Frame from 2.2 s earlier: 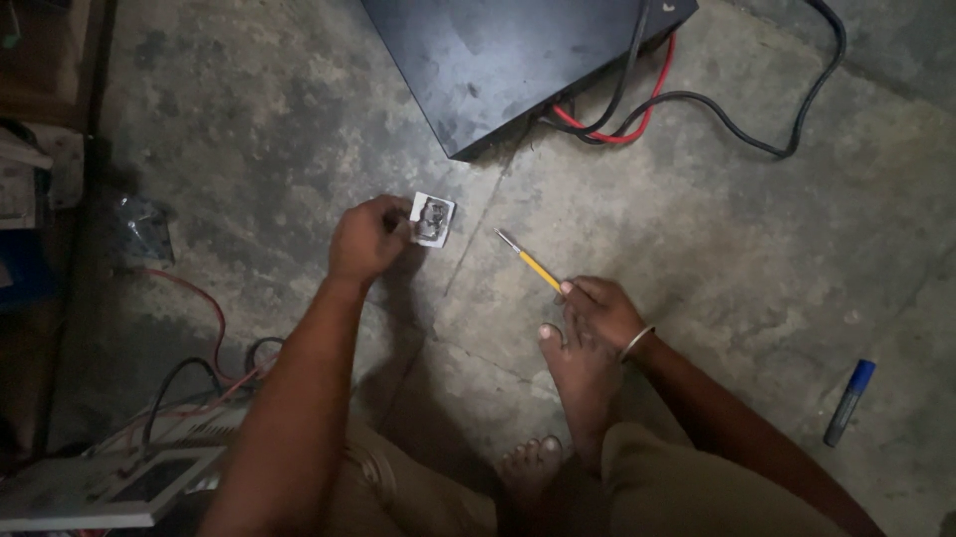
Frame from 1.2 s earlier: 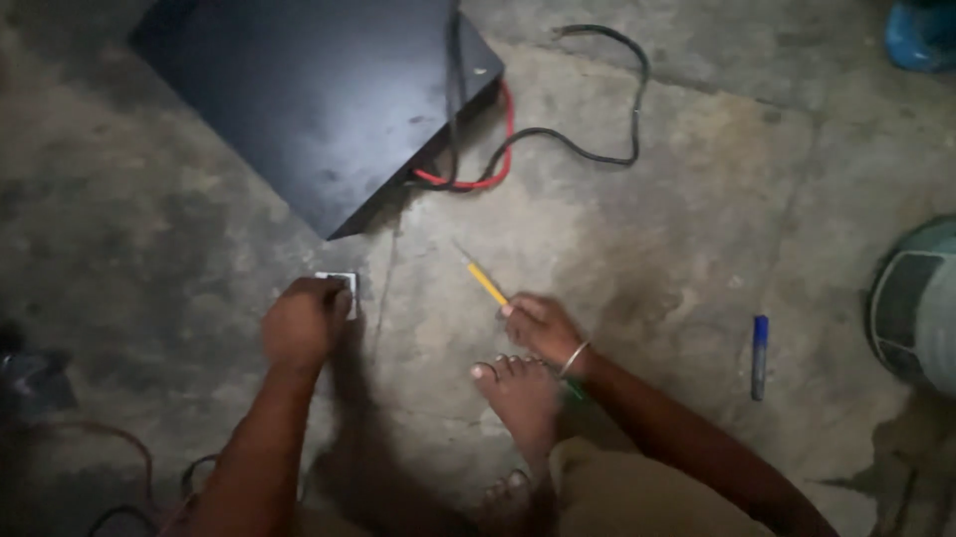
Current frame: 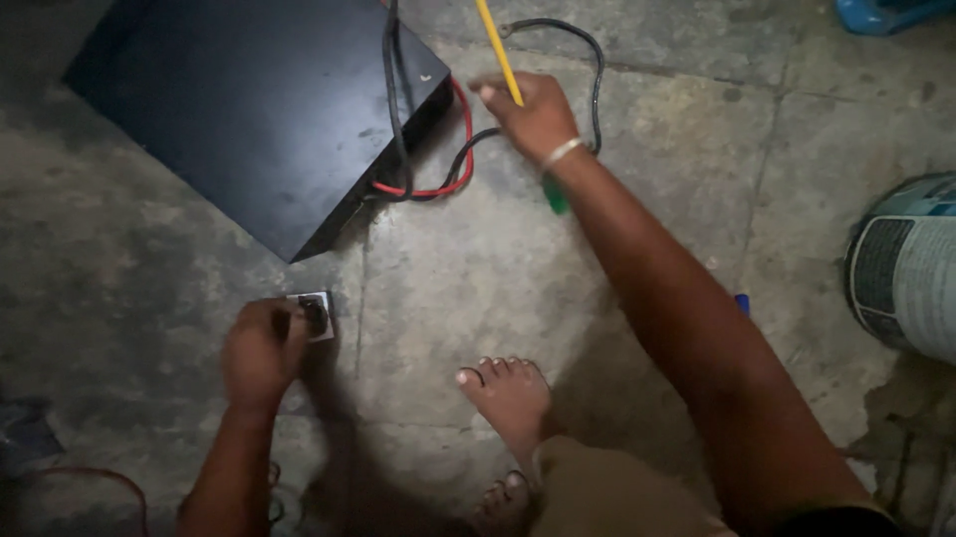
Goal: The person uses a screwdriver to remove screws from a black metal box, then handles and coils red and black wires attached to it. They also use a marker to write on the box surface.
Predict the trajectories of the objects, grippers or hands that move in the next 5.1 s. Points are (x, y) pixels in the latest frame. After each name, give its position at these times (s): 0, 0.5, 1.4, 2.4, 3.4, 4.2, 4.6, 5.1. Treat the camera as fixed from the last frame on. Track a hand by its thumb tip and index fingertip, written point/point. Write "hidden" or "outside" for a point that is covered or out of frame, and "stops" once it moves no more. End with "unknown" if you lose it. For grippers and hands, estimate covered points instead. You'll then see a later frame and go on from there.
yellow screwdriver with green handle: (512, 90) (477, 87) (568, 252) (569, 243) (523, 221) stops
red and black cables: (456, 173) (453, 174) (529, 171) stops
left hand: (300, 314)/(291, 309) (242, 325)/(258, 326) (481, 206)/(481, 196) (465, 177)/(475, 179) (438, 159)/(443, 157) (466, 177)/(473, 185) (496, 188)/(505, 197) (514, 193)/(523, 199)
right hand: (483, 92)/(478, 85) (456, 84)/(447, 78) (576, 266)/(565, 253) (582, 256)/(572, 232) (527, 228)/(518, 227) (529, 225)/(520, 232) (523, 226)/(518, 237) (527, 216)/(521, 240)

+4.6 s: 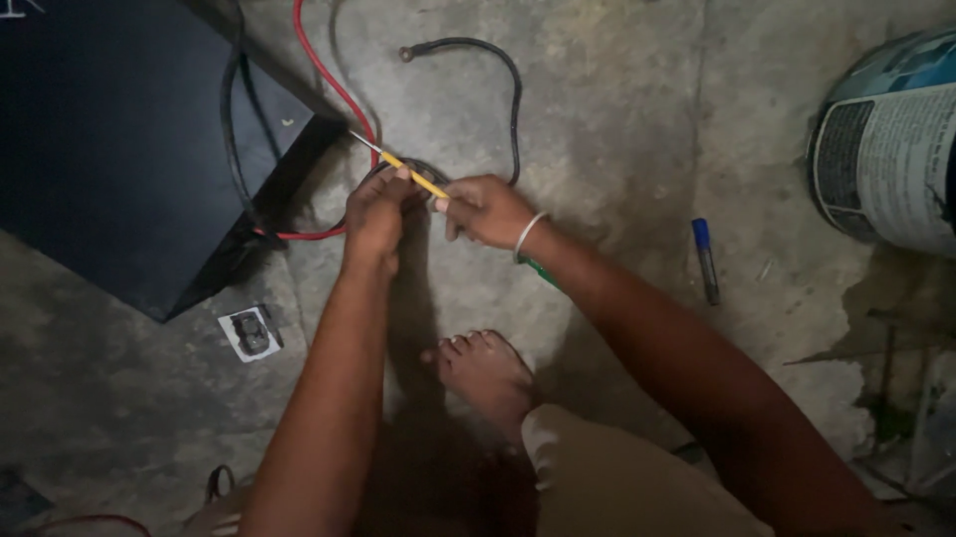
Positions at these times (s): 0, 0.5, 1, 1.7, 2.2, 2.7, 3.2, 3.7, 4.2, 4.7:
yellow screwdriver with green handle: (444, 195) (445, 194) (458, 213) (462, 214) (462, 216) (462, 212) (460, 212) (462, 203) (451, 195) (446, 195)
left hand: (401, 168)/(415, 174) (420, 170)/(433, 174) (406, 160)/(409, 176) (425, 169)/(437, 191) (433, 175)/(443, 193) (434, 171)/(443, 196) (432, 179)/(442, 204) (388, 179)/(364, 147) (287, 110)/(280, 67) (293, 130)/(277, 60)
right hand: (438, 204)/(439, 216) (444, 190)/(446, 216) (525, 283)/(532, 269) (547, 249)/(529, 278) (549, 250)/(542, 253) (547, 272)/(552, 256) (536, 261)/(539, 250) (528, 239)/(532, 250) (506, 244)/(521, 241) (500, 235)/(508, 257)

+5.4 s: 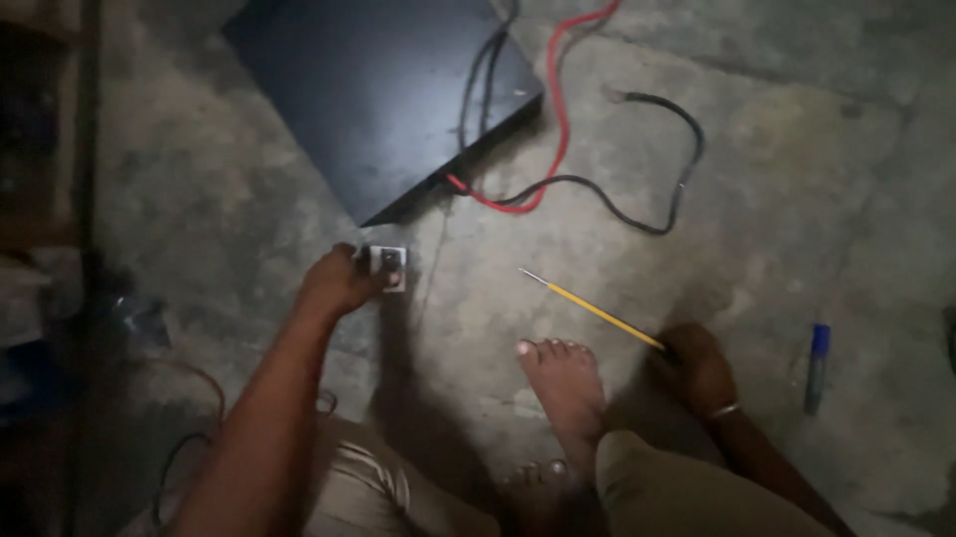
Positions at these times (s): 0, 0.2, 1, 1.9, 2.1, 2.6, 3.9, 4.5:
small white tray of screws: (388, 268) (391, 262) (219, 280) (234, 300) stops
black metal box: (381, 75) (381, 75) (381, 75) (381, 75) (381, 75) (381, 75) (381, 75) (402, 65)
red and black cables: (550, 180) (550, 180) (550, 180) (557, 135) (583, 154) (599, 217) (592, 237) (675, 208)
left hand: (398, 278)/(360, 257) (417, 284)/(363, 261) (263, 289)/(211, 299) (484, 174)/(424, 97) (568, 184)/(523, 114) (553, 271)/(567, 255) (507, 172)/(546, 178) (612, 218)/(620, 148)
right hand: (654, 358)/(663, 343) (652, 356)/(660, 336) (656, 350)/(664, 331) outside (671, 89)/(665, 104) (673, 247)/(678, 234) (670, 320)/(688, 307) (731, 279)/(754, 256)

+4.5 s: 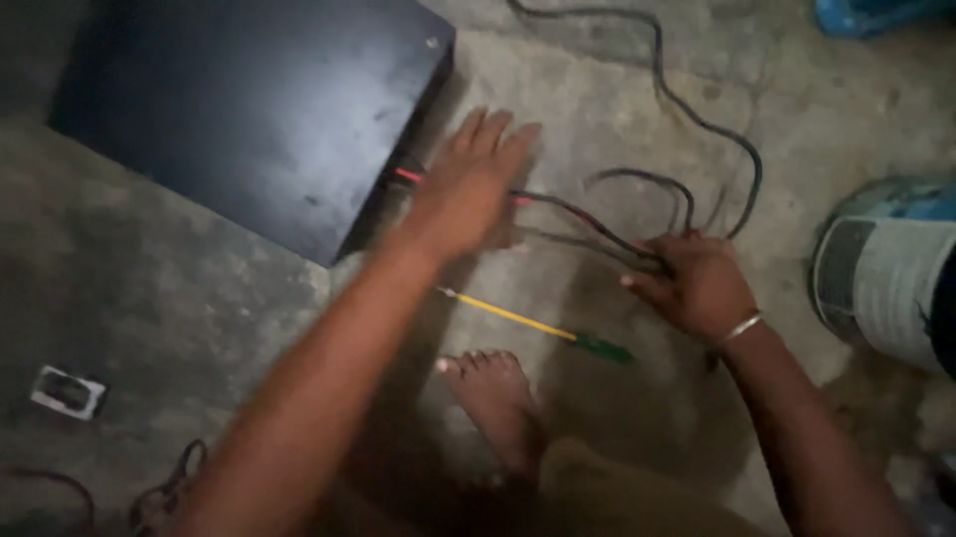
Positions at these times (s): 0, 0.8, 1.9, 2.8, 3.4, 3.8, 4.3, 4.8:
red and black cables: (575, 216) (530, 155) (497, 138) (493, 130) (493, 128) (496, 119) (515, 161) (521, 175)
left hand: (520, 234)/(518, 164) (519, 180)/(481, 180) (503, 157)/(486, 124) (514, 152)/(485, 128) (516, 160)/(490, 131) (522, 157)/(492, 133) (517, 225)/(515, 165) (527, 233)/(503, 168)
right hand: (633, 277)/(648, 252) (540, 171)/(544, 173) (498, 178)/(525, 125) (598, 243)/(597, 223) (456, 289)/(467, 206) (538, 288)/(541, 266) (540, 211)/(548, 181) (540, 171)/(537, 156)

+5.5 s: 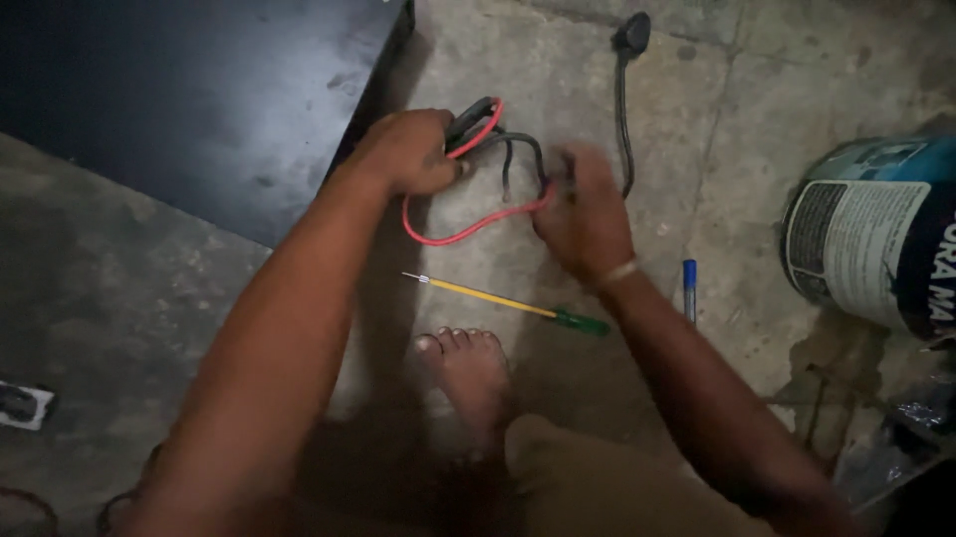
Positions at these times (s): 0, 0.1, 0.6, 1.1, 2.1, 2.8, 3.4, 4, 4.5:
red and black cables: (475, 142) (475, 140) (473, 136) (460, 158) (442, 154) (467, 144) (464, 127) (462, 136) (460, 143)
left hand: (461, 171)/(444, 143) (466, 166)/(446, 140) (480, 192)/(465, 167) (456, 183)/(440, 163) (419, 156)/(419, 149) (440, 162)/(426, 143) (443, 161)/(416, 118) (428, 152)/(437, 88) (431, 153)/(432, 125)
right hand: (532, 198)/(549, 155) (519, 228)/(530, 196) (478, 167)/(506, 159) (472, 147)/(447, 93) (460, 152)/(456, 135) (576, 174)/(576, 161) (470, 156)/(463, 140) (460, 248)/(455, 228) (443, 75)/(461, 56)

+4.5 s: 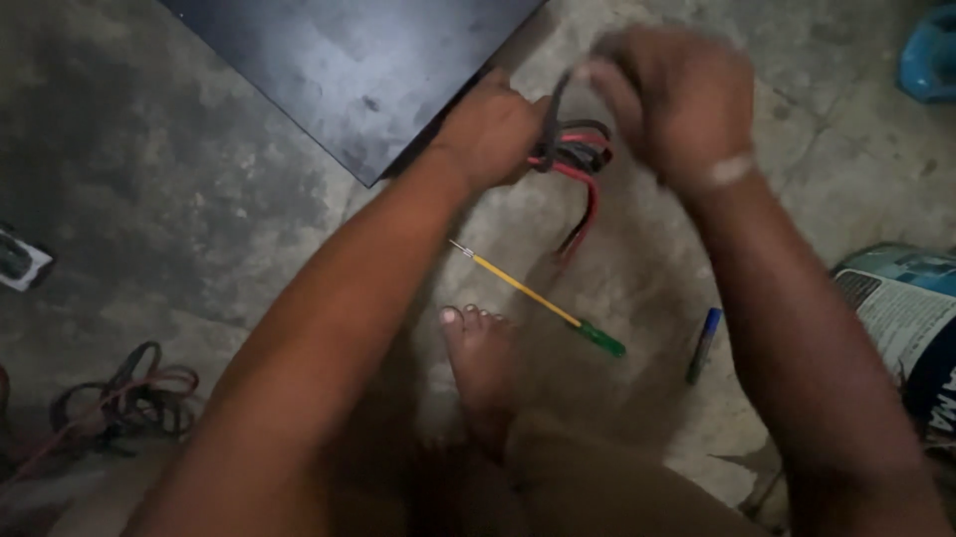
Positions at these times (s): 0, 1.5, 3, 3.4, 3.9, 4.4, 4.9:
red and black cables: (568, 146) (579, 137) (545, 161) (555, 166) (555, 167) (549, 178) (557, 173)
left hand: (524, 144)/(536, 118) (561, 166)/(561, 109) (504, 147)/(515, 136) (508, 142)/(532, 105) (516, 149)/(533, 133) (521, 146)/(528, 137) (527, 202)/(536, 143)
right hand: (599, 77)/(620, 66) (539, 232)/(528, 245) (589, 32)/(605, 14) (547, 173)/(539, 170) (488, 223)/(494, 218) (507, 267)/(500, 260) (533, 277)/(528, 259)

